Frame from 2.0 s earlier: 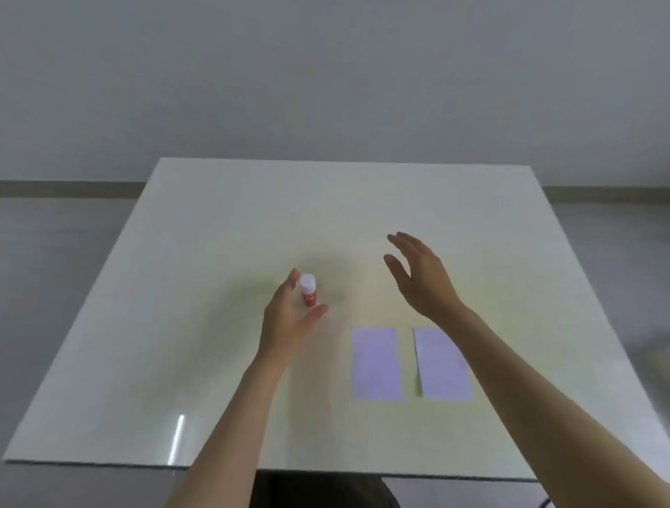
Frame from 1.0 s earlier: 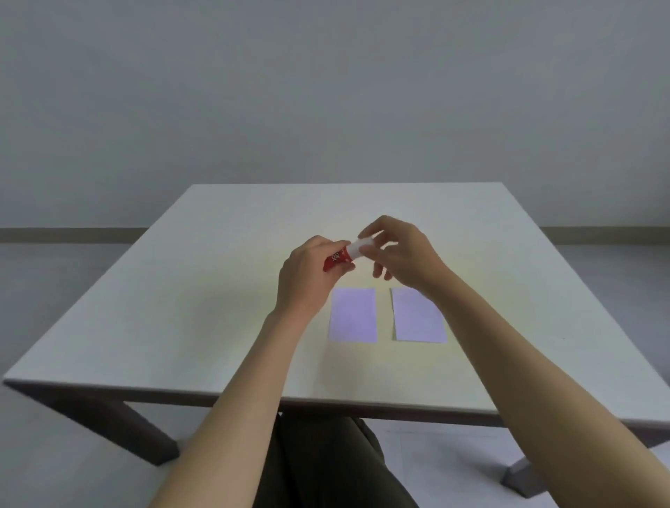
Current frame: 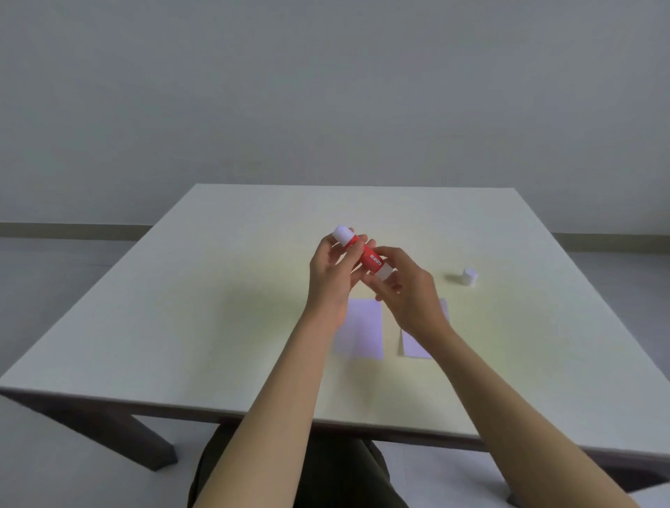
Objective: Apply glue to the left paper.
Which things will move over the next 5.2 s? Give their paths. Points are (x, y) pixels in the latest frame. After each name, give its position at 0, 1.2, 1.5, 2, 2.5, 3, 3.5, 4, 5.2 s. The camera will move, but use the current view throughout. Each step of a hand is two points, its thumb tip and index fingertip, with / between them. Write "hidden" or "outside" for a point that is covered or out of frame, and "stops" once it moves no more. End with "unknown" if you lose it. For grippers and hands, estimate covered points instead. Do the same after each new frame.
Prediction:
red and white glue stick: (363, 252) (377, 270) (354, 278) (358, 280) (396, 274) (356, 285) (348, 306) (361, 317) (388, 289)
left hand: (360, 239)/(356, 233) (341, 346)/(339, 285) (344, 351)/(349, 292) (343, 352)/(348, 296) (342, 352)/(346, 297) (344, 353)/(350, 297) (345, 350)/(355, 305) (345, 351)/(345, 293) (343, 350)/(351, 297)
right hand: (364, 275)/(369, 254) (381, 250)/(379, 264) (351, 262)/(357, 270) (349, 271)/(359, 270) (390, 264)/(399, 268) (348, 278)/(359, 279) (334, 301)/(346, 300) (350, 312)/(363, 312) (383, 279)/(392, 285)

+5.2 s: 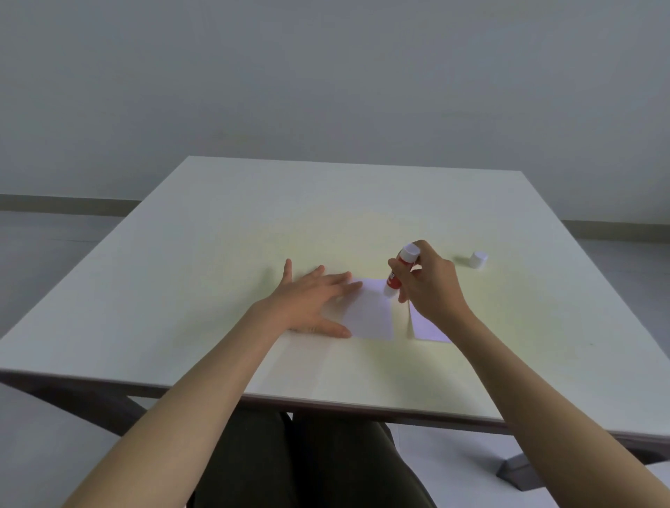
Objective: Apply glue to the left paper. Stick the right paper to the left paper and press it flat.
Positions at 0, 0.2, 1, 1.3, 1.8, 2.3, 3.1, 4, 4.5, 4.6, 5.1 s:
red and white glue stick: (400, 270) (393, 265) (391, 302) (403, 300) (435, 276) (397, 267) (295, 229) stops
pale purple paper sheet: (431, 316) (431, 316) (431, 316) (431, 316) (431, 316) (431, 316) (439, 306) (439, 274) (374, 296) (370, 298) (366, 304)
left hand: (351, 332)/(358, 278) (350, 331)/(360, 281) (351, 331)/(358, 282) (351, 332)/(359, 281) (351, 331)/(348, 275) (403, 269)/(406, 268) (293, 222)/(297, 244) (299, 217)/(287, 204) (347, 294)/(346, 294) (345, 294)/(341, 290) (341, 299)/(336, 291)
right hand: (394, 260)/(404, 266) (385, 259)/(395, 261) (374, 301)/(386, 297) (394, 294)/(404, 302) (448, 270)/(441, 273) (406, 271)/(391, 272) (463, 299)/(466, 291) (463, 260)/(458, 263) (398, 272)/(395, 274) (396, 273)/(392, 275) (394, 279)/(391, 281)

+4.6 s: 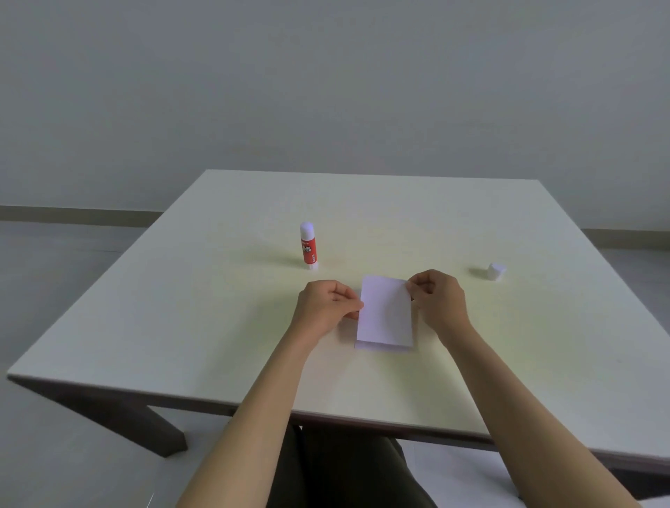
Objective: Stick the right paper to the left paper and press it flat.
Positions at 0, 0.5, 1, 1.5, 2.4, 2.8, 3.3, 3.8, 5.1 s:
left hand: (359, 307)/(355, 303) (356, 311)/(351, 303) (357, 317)/(352, 309) (362, 317)/(367, 303) (369, 342)/(368, 289) stops
right hand: (411, 285)/(408, 287) (409, 291)/(406, 293) (411, 296)/(405, 296) (407, 300)/(406, 292) (395, 327)/(391, 315) (399, 341)/(395, 320) (402, 313)/(396, 293) (388, 354)/(384, 359) (386, 358)/(375, 354)

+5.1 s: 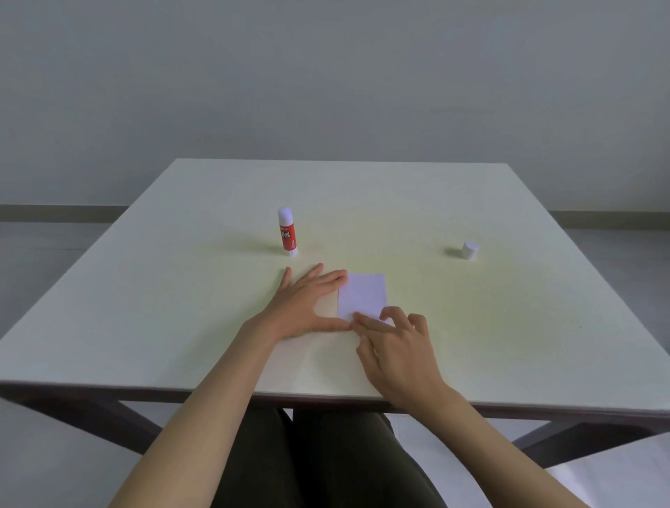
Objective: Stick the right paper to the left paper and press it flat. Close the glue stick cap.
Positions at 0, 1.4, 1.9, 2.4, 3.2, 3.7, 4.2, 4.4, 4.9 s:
red and white glue stick: (288, 233) (288, 233) (292, 234) (327, 229) (341, 240) (344, 252) (326, 240) stops
small white glue cap: (469, 250) (469, 250) (466, 248) (381, 236) (371, 247) (373, 259) (384, 209) (376, 207) (361, 214)
left hand: (352, 323)/(347, 272) (284, 242)/(263, 225) (299, 235)/(301, 239) (337, 234)/(331, 227) (345, 216)/(345, 210) (355, 234)/(358, 236) (340, 237)/(345, 206) (339, 244)/(334, 198) (342, 247)/(334, 225)
right hand: (368, 336)/(357, 334) (463, 254)/(468, 237) (464, 253)/(460, 240) (378, 241)/(370, 229) (338, 256)/(340, 256) (338, 268)/(342, 274) (370, 215)/(361, 202) (363, 221)/(357, 196) (364, 221)/(352, 200)

